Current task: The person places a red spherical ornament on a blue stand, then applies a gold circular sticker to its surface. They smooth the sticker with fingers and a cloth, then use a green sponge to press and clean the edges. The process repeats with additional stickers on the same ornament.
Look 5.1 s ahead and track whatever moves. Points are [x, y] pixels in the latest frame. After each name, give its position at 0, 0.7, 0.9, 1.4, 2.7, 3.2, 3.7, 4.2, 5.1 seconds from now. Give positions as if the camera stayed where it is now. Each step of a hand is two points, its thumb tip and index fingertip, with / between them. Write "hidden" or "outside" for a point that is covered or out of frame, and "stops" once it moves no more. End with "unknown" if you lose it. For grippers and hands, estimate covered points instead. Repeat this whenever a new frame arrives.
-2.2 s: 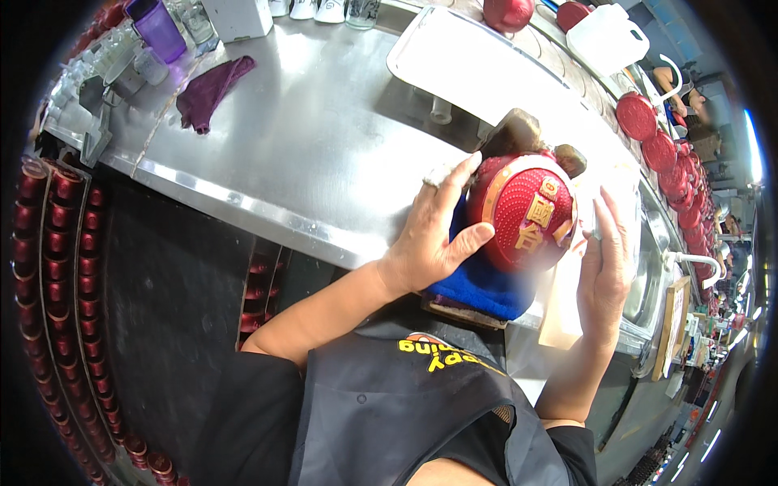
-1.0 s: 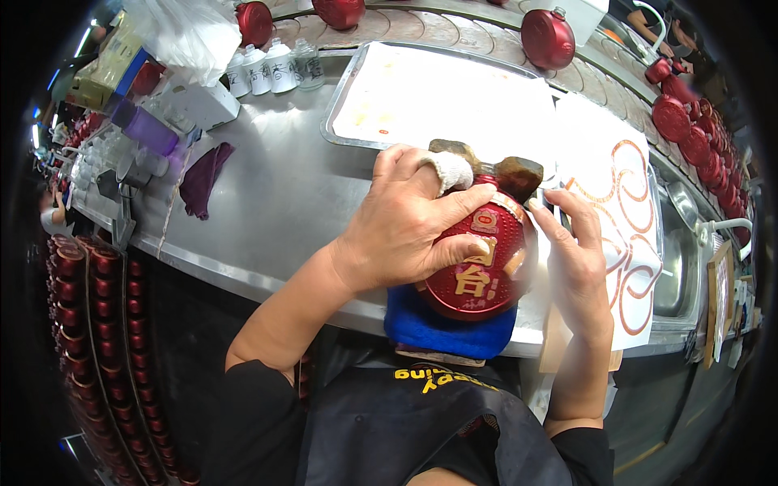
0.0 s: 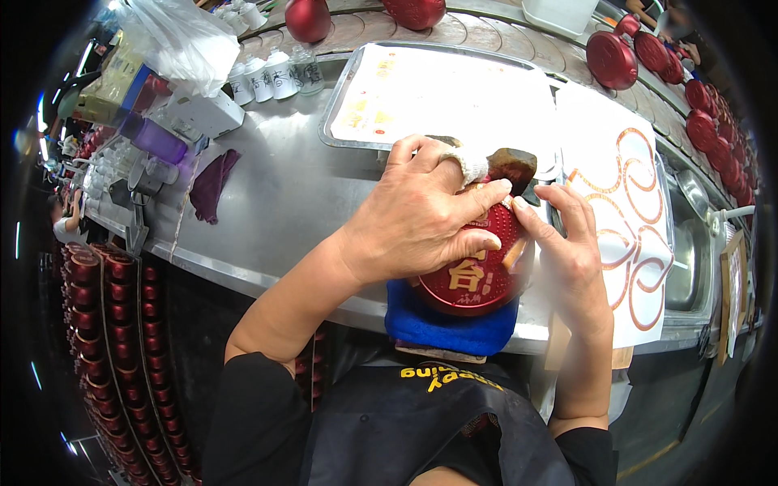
left hand: [496, 246]/[501, 184] [505, 253]/[513, 196] [511, 262]/[520, 207] [509, 259]/[518, 203] [491, 241]/[508, 200] [505, 254]/[522, 215] [509, 270]/[528, 238] [509, 249]/[522, 229] [515, 253]/[533, 240]
right hand: [526, 248]/[517, 205] [537, 280]/[534, 239] [524, 286]/[529, 259] [523, 283]/[529, 254] [532, 258]/[525, 220] [520, 285]/[535, 262] [509, 349]/[521, 336] [525, 286]/[538, 275] [535, 296]/[544, 281]

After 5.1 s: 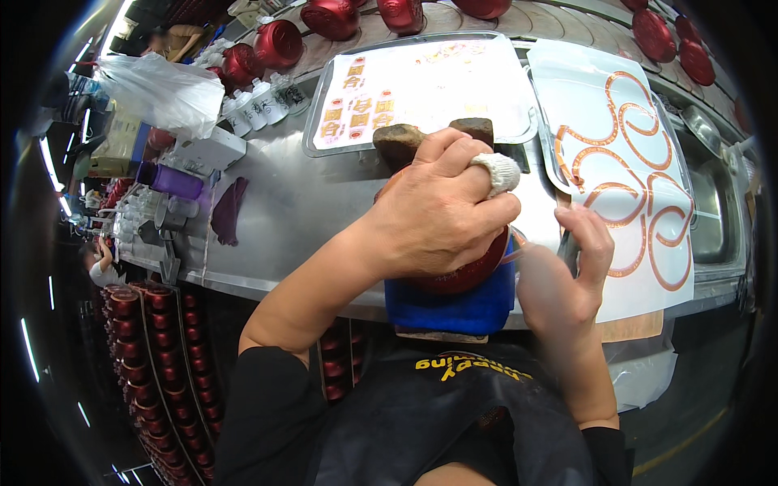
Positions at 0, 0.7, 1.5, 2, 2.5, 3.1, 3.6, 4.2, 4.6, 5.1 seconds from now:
left hand: [492, 223]/[506, 206] [471, 225]/[489, 181] [479, 232]/[495, 183] [480, 236]/[501, 195] [487, 257]/[504, 211] [485, 279]/[481, 265] [484, 288]/[473, 281] [486, 293]/[475, 280] [484, 278]/[484, 264] [481, 283]/[486, 270]
right hand: [527, 265]/[529, 247] [503, 253]/[505, 206] [514, 247]/[521, 201] [501, 271]/[502, 223] [513, 264]/[524, 215] [512, 260]/[501, 220] [518, 249]/[515, 209] [503, 222]/[495, 188] [502, 224]/[496, 188] [504, 204]/[488, 189]

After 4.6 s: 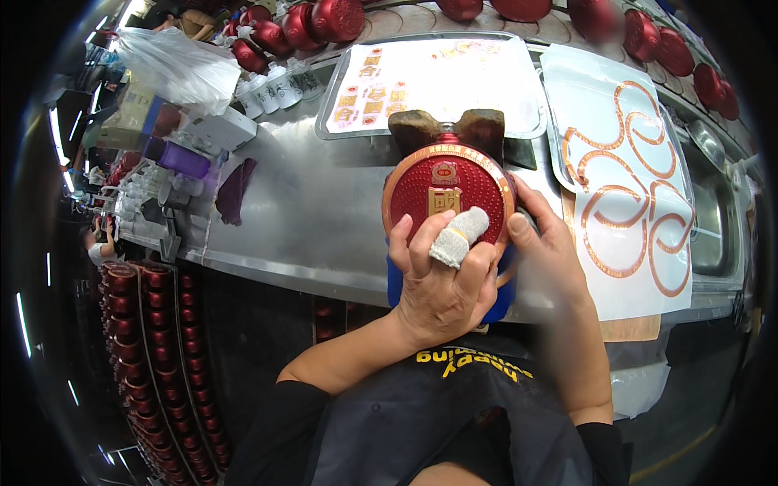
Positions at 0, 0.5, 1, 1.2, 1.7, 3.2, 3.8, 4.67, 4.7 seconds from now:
red round bottle with gold characters: [449, 205] [448, 205] [448, 206] [449, 206] [450, 204] [452, 208] [456, 206] [462, 205] [472, 202]
gold ring sticker: [449, 205] [448, 206] [448, 206] [449, 206] [450, 204] [452, 208] [457, 207] [464, 204] [474, 201]
left hand: [487, 267]/[489, 251] [485, 273]/[491, 258] [481, 285]/[485, 278] [481, 288]/[490, 276] [477, 283]/[491, 261] [406, 260]/[386, 252] [416, 266]/[407, 264] [422, 252]/[398, 228] [430, 257]/[392, 219]
right hand: [509, 214]/[504, 182] [511, 196]/[496, 182] [505, 218]/[506, 180] [505, 219]/[506, 180] [501, 232]/[504, 184] [487, 255]/[509, 185] [485, 260]/[516, 189] [492, 260]/[522, 198] [492, 261]/[523, 198]

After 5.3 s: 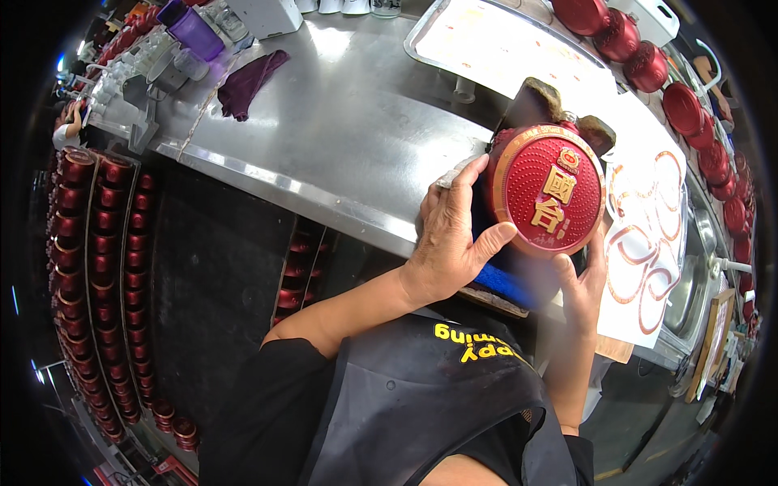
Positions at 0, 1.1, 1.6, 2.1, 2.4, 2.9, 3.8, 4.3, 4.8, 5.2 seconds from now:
green flat squeegee sponge: hidden hidden hidden hidden hidden hidden [614, 273] [591, 237] [600, 223] [602, 229]
left hand: [516, 237]/[478, 156] [520, 245]/[474, 150] [524, 244]/[479, 150] [523, 240]/[481, 149] [525, 241]/[480, 149] [523, 293]/[515, 198] [530, 304]/[567, 266] [503, 271]/[496, 183] [558, 190]/[563, 132] [553, 216]/[566, 149]
right hand: [554, 252]/[578, 209] [550, 253]/[578, 204] [558, 250]/[578, 209] [560, 250]/[579, 213] [561, 251]/[580, 212] [553, 252]/[573, 215] [607, 265]/[617, 253] [585, 235]/[594, 226] [599, 224]/[600, 213] [610, 223]/[608, 209]

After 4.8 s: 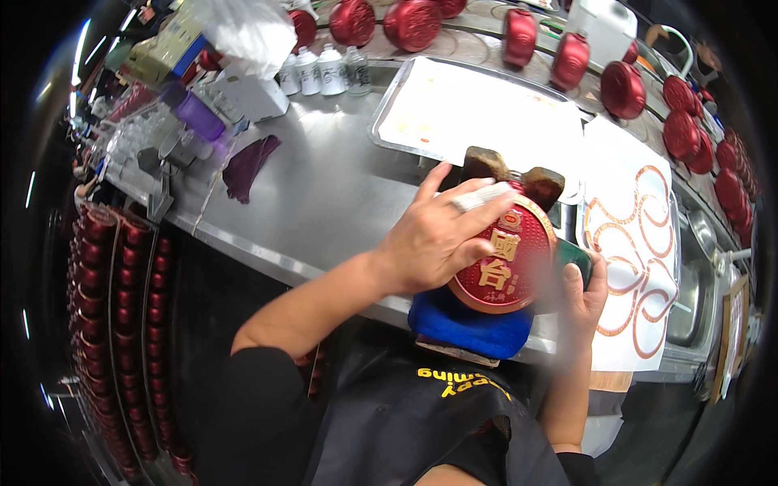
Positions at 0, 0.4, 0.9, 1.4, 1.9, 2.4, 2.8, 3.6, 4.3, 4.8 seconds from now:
green flat squeegee sponge: [570, 265] [573, 271] [543, 294] [558, 281] [563, 281] [557, 278] [546, 286] [542, 285] [550, 277] [573, 289]
purple cloth: [247, 166] [247, 166] [247, 166] [247, 166] [242, 173] [356, 196] [502, 199] [510, 203] [440, 256] [503, 281]
left hand: [495, 254]/[507, 193] [500, 276]/[511, 209] [469, 344]/[476, 291] [473, 289]/[469, 214] [287, 161]/[275, 146] [341, 197]/[343, 183] [488, 240]/[514, 226] [495, 242]/[514, 220] [444, 282]/[454, 257] [487, 329]/[516, 309]
right hand: [568, 267]/[571, 255] [578, 264]/[578, 250] [539, 294]/[553, 280] [551, 283]/[560, 271] [571, 272]/[570, 257] [552, 280]/[559, 265] [543, 278]/[549, 266] [541, 276]/[548, 263] [548, 271]/[553, 259] [578, 286]/[579, 272]

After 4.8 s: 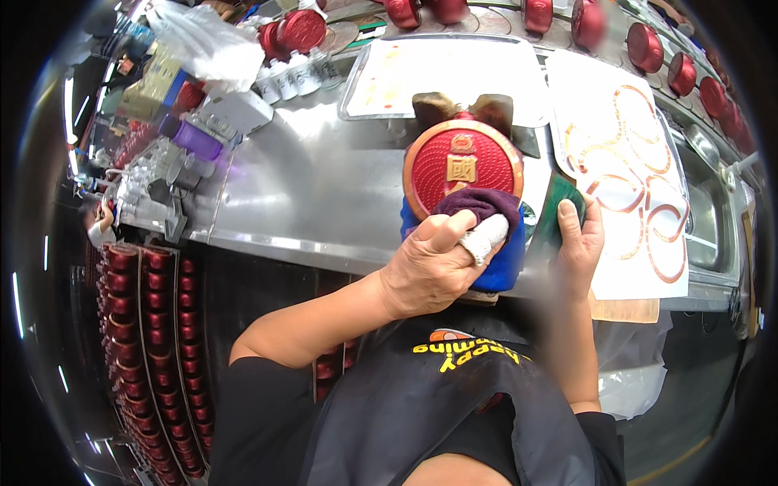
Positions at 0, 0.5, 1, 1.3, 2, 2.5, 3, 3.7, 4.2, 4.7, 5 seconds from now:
red round bottle with gold characters: [463, 180] [466, 180] [443, 182] [441, 182] [468, 181] stops
gold ring sticker: [463, 180] [466, 180] [442, 182] [441, 183] [467, 181] stops
purple cloth: [479, 209] [509, 115] [473, 134] [392, 152] [386, 194] [428, 212] [449, 180] [445, 168] [455, 105] [472, 116] [438, 107]
left hand: [475, 261]/[499, 235] [500, 158]/[504, 152] [495, 203]/[507, 191] [397, 165]/[406, 147] [401, 204]/[393, 174] [453, 259]/[461, 240] [458, 230]/[476, 212] [465, 225]/[483, 208] [467, 168]/[484, 156] [464, 142]/[483, 134] [440, 160]/[459, 143]
right hand: [564, 203]/[563, 191] [553, 208]/[556, 197] [572, 202]/[572, 190] [548, 203]/[546, 186] [477, 246]/[534, 167] [474, 241]/[533, 167] [477, 239]/[530, 167] [478, 241]/[528, 168] stops

